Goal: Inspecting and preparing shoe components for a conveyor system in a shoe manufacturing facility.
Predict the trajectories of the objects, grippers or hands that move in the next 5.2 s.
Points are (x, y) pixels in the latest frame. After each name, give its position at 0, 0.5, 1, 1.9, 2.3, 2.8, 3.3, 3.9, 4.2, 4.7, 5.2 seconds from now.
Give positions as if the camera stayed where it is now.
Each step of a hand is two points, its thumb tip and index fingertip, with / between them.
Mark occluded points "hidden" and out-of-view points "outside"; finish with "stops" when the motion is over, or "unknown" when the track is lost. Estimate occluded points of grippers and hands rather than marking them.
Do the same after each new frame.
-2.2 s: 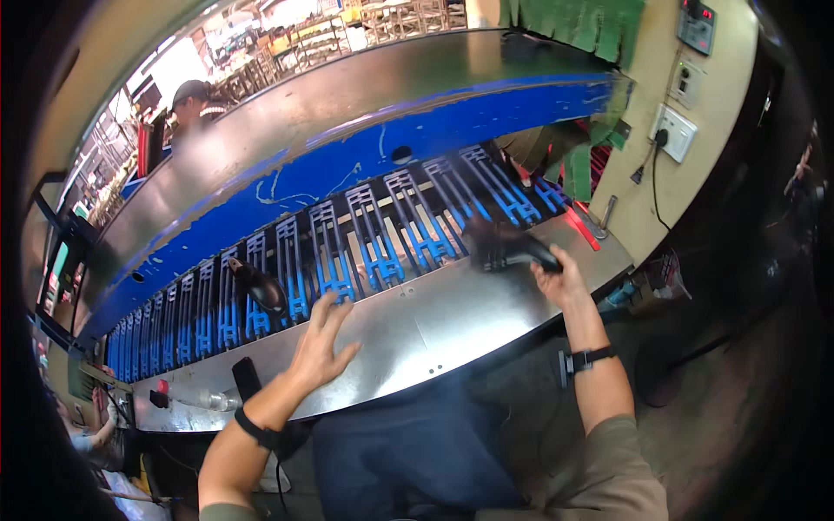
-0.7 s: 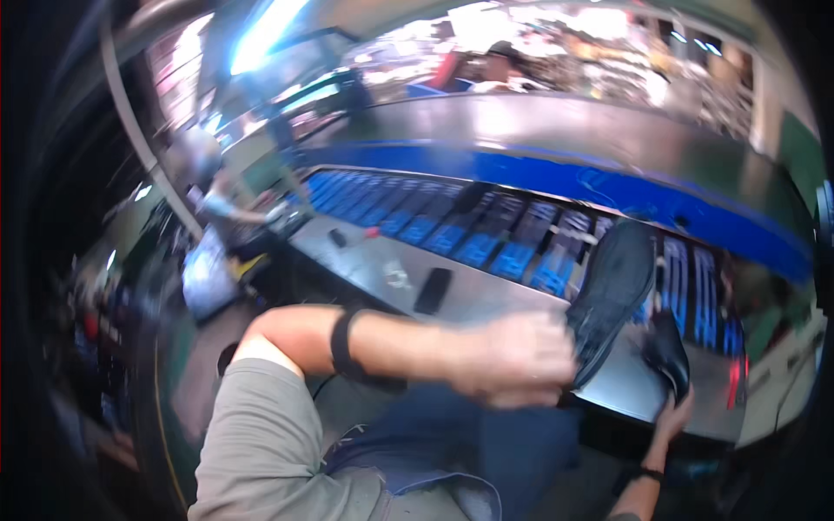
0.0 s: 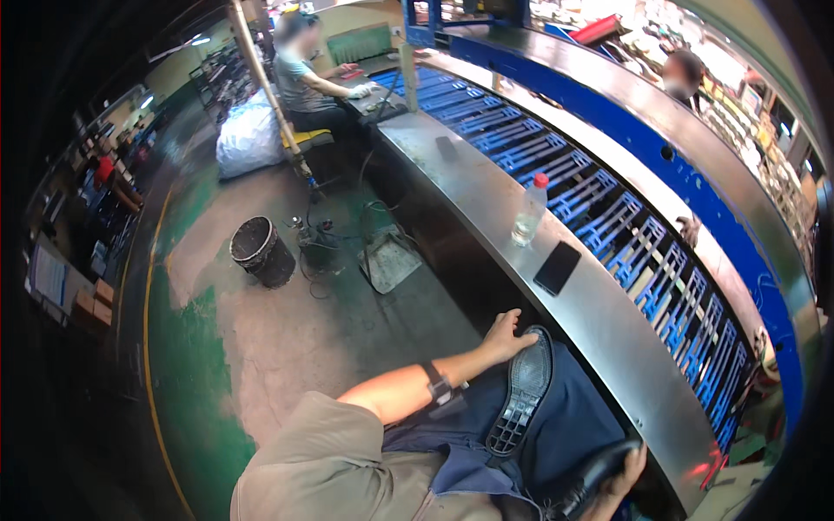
black lace-up shoe upper on a last: (589, 479) (566, 476) (569, 464) (584, 465) (583, 470) (586, 475) (598, 479) (605, 486) (612, 449) (571, 435) (596, 455)
black rubber shoe sole: (521, 391) (537, 384) (600, 420) (592, 427) (590, 437) (595, 441) (608, 451) (615, 459) (612, 439) (604, 431) (614, 460)
left hand: (533, 331)/(525, 319) (553, 313)/(575, 331) (613, 377)/(624, 413) (615, 411)/(621, 430) (616, 424)/(620, 442) (590, 472)/(629, 433) (594, 488)/(629, 438) (595, 488)/(644, 447) (618, 474)/(633, 407) (596, 407)/(599, 407) (627, 439)/(637, 383)
right hand: (635, 449)/(631, 441) (595, 480)/(563, 458) (598, 474)/(570, 445) (592, 474)/(572, 446) (588, 478)/(568, 454) (597, 482)/(572, 451) (604, 480)/(582, 457) (615, 479)/(600, 452) (619, 462)/(600, 441) (604, 450)/(618, 448) (620, 448)/(643, 416)

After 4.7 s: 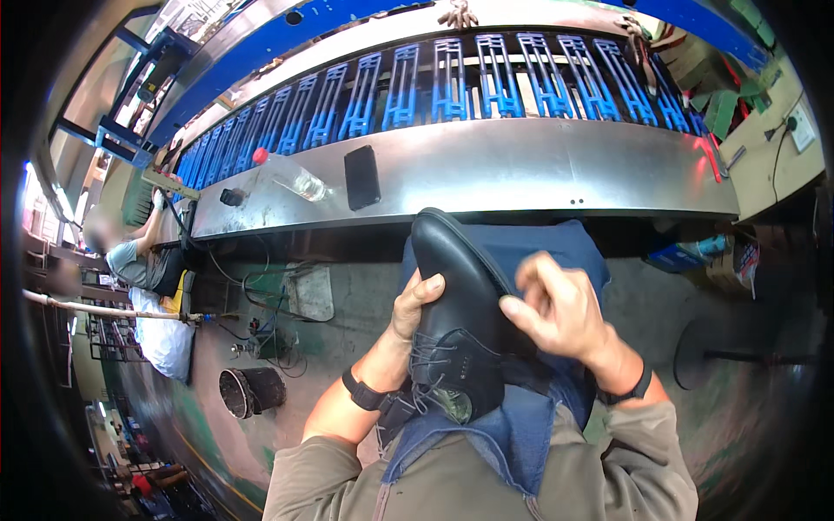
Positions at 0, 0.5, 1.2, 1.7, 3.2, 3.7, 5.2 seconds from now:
black lace-up shoe upper on a last: (456, 319) (483, 329) (473, 336) (469, 323) (512, 231) (518, 290) (503, 292)
black rubber shoe sole: (493, 280) (516, 312) (502, 315) (451, 317) (511, 274) (516, 326) hidden
left hand: (439, 278)/(468, 261) (494, 285)/(461, 212) (453, 267)/(484, 256) (456, 242)/(483, 250) (506, 281)/(507, 256) (507, 297)/(531, 270) (502, 255)/(494, 228)
right hand: (505, 303)/(523, 285) (503, 297)/(496, 239) (508, 372)/(517, 320) (486, 344)/(450, 313) (531, 256)/(518, 230) (540, 305)/(510, 291) (507, 262)/(513, 230)

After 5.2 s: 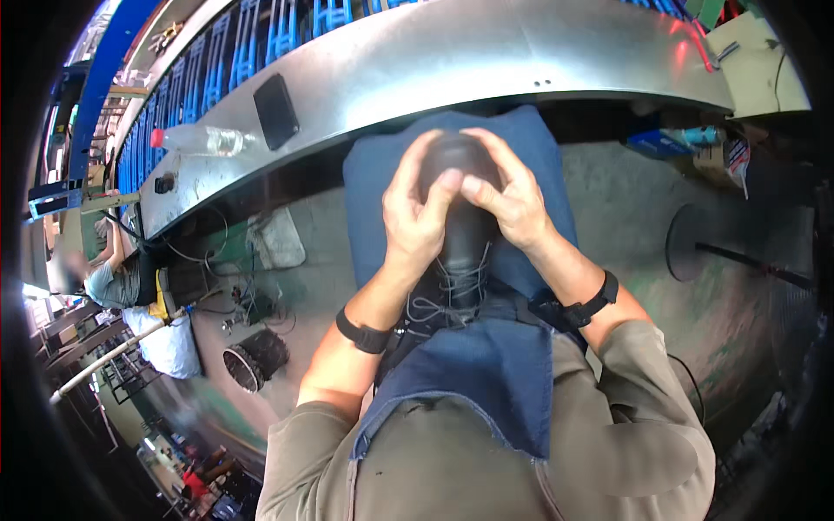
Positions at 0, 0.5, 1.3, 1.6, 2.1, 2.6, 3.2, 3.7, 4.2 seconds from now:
black lace-up shoe upper on a last: (460, 228) (430, 243) (535, 257) (535, 244) (443, 31) (291, 28) (280, 18) stops
black lace-up shoe upper on a last: outside outside outside outside outside outside outside (708, 4) outside
left hand: (454, 170)/(437, 135) (430, 230)/(407, 195) (477, 266)/(537, 221) (482, 258)/(541, 214) (439, 73)/(430, 42) (301, 23)/(275, 27) outside unknown
right hand: (461, 179)/(463, 133) (442, 242)/(460, 198) (574, 225)/(552, 216) (567, 215)/(542, 208) (593, 15)/(577, 28) outside (620, 78)/(633, 61) (611, 63)/(629, 49) (613, 65)/(631, 51)

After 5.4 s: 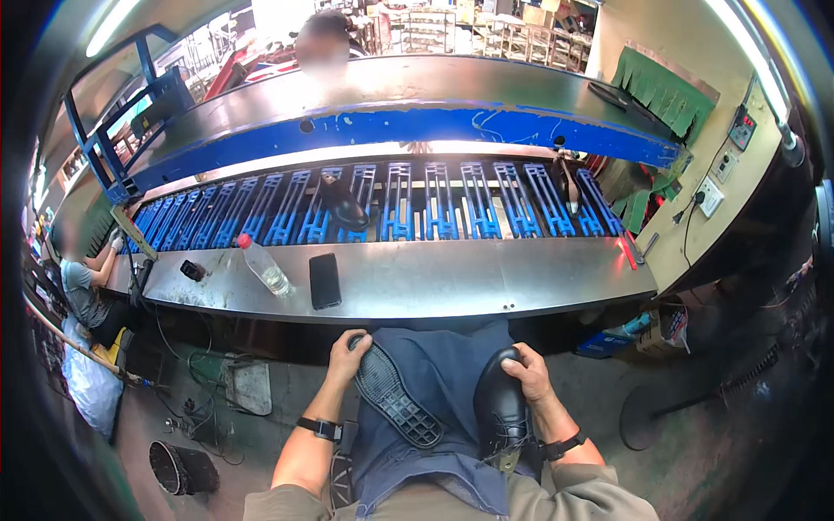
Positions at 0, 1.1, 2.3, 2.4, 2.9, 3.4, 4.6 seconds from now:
black lace-up shoe upper on a last: (502, 404) (475, 390) (486, 386) (489, 387) (492, 390) (495, 386) (454, 344)
black rubber shoe sole: (395, 393) (417, 392) (423, 393) (423, 398) (427, 401) (433, 385) (443, 364)
left hand: (370, 340)/(362, 333) (413, 352)/(457, 362) (429, 365)/(462, 364) (430, 372)/(463, 369) (458, 417)/(456, 363) (471, 394)/(445, 347) (464, 360)/(433, 318)
right hand: (503, 363)/(503, 354) (494, 404)/(450, 403) (492, 403)/(454, 410) (493, 406)/(456, 414) (496, 406)/(457, 410) (503, 395)/(466, 404) (485, 366)/(461, 367)

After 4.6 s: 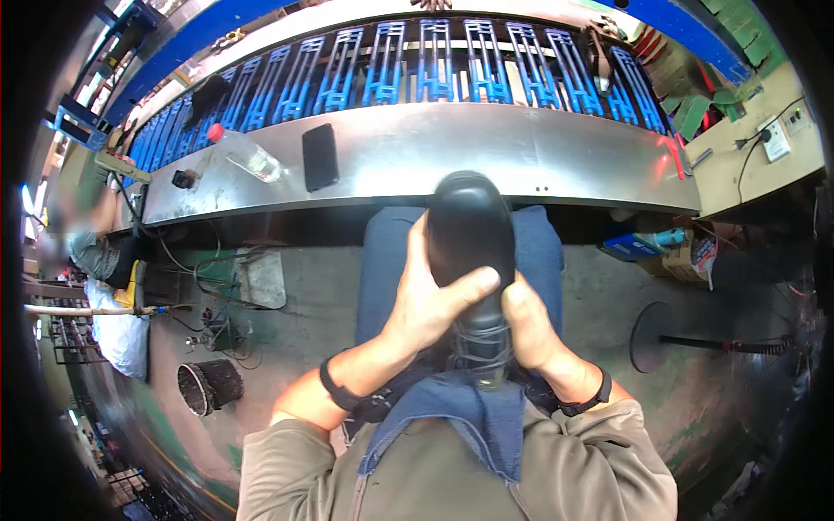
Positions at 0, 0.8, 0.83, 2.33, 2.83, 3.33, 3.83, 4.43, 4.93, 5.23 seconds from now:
black lace-up shoe upper on a last: (473, 267) (448, 323) (448, 321) (454, 299) (477, 259) (475, 237) (478, 225) (485, 288) (467, 256) (473, 296)
black rubber shoe sole: (459, 260) (495, 331) (495, 329) (482, 271) (472, 296) (475, 271) (479, 249) (483, 308) hidden hidden
left hand: (486, 277)/(446, 209) (449, 256)/(424, 194) (450, 256)/(426, 193) (432, 225)/(461, 242) (471, 278)/(458, 237) (478, 271)/(464, 233) (478, 250)/(465, 220) (482, 340)/(460, 272) (444, 257)/(423, 210) (482, 304)/(446, 243)
right hand: (512, 282)/(480, 275) (449, 284)/(468, 218) (451, 280)/(467, 219) (487, 344)/(467, 316) (468, 248)/(470, 204) (498, 250)/(496, 224) (485, 246)/(494, 222) (481, 258)/(471, 266) (486, 239)/(483, 203) (479, 287)/(483, 213)

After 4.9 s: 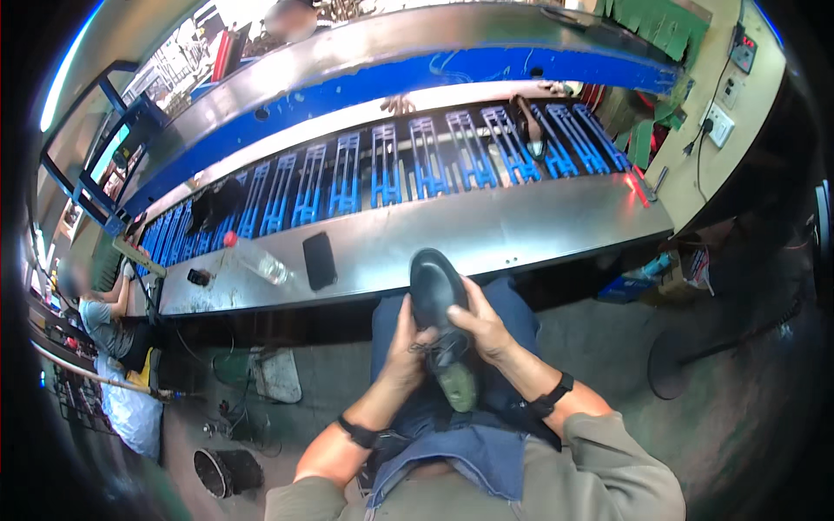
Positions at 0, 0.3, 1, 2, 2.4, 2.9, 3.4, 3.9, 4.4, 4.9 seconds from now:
black lace-up shoe upper on a last: (443, 323) (451, 347) (441, 323) (513, 317) (505, 299) (506, 319) (506, 301) (333, 172) (347, 163) (347, 163)
black lace-up shoe upper on a last: (529, 126) (529, 126) (529, 126) (529, 126) (529, 126) (529, 126) (529, 126) (529, 126) (496, 111) (575, 171)
left hand: (421, 325)/(404, 292) (459, 359)/(426, 316) (450, 321)/(426, 294) (475, 381)/(484, 328) (476, 370)/(481, 321) (480, 371)/(476, 327) (494, 340)/(479, 304) (347, 186)/(328, 175) (383, 241)/(376, 216) (538, 160)/(545, 126)
right hand: (454, 307)/(451, 279) (449, 344)/(447, 286) (451, 312)/(456, 288) (544, 309)/(524, 317) (538, 302)/(519, 311) (532, 297)/(511, 306) (545, 276)/(527, 286) (519, 158)/(534, 142) (534, 147)/(537, 154) (556, 237)/(570, 217)

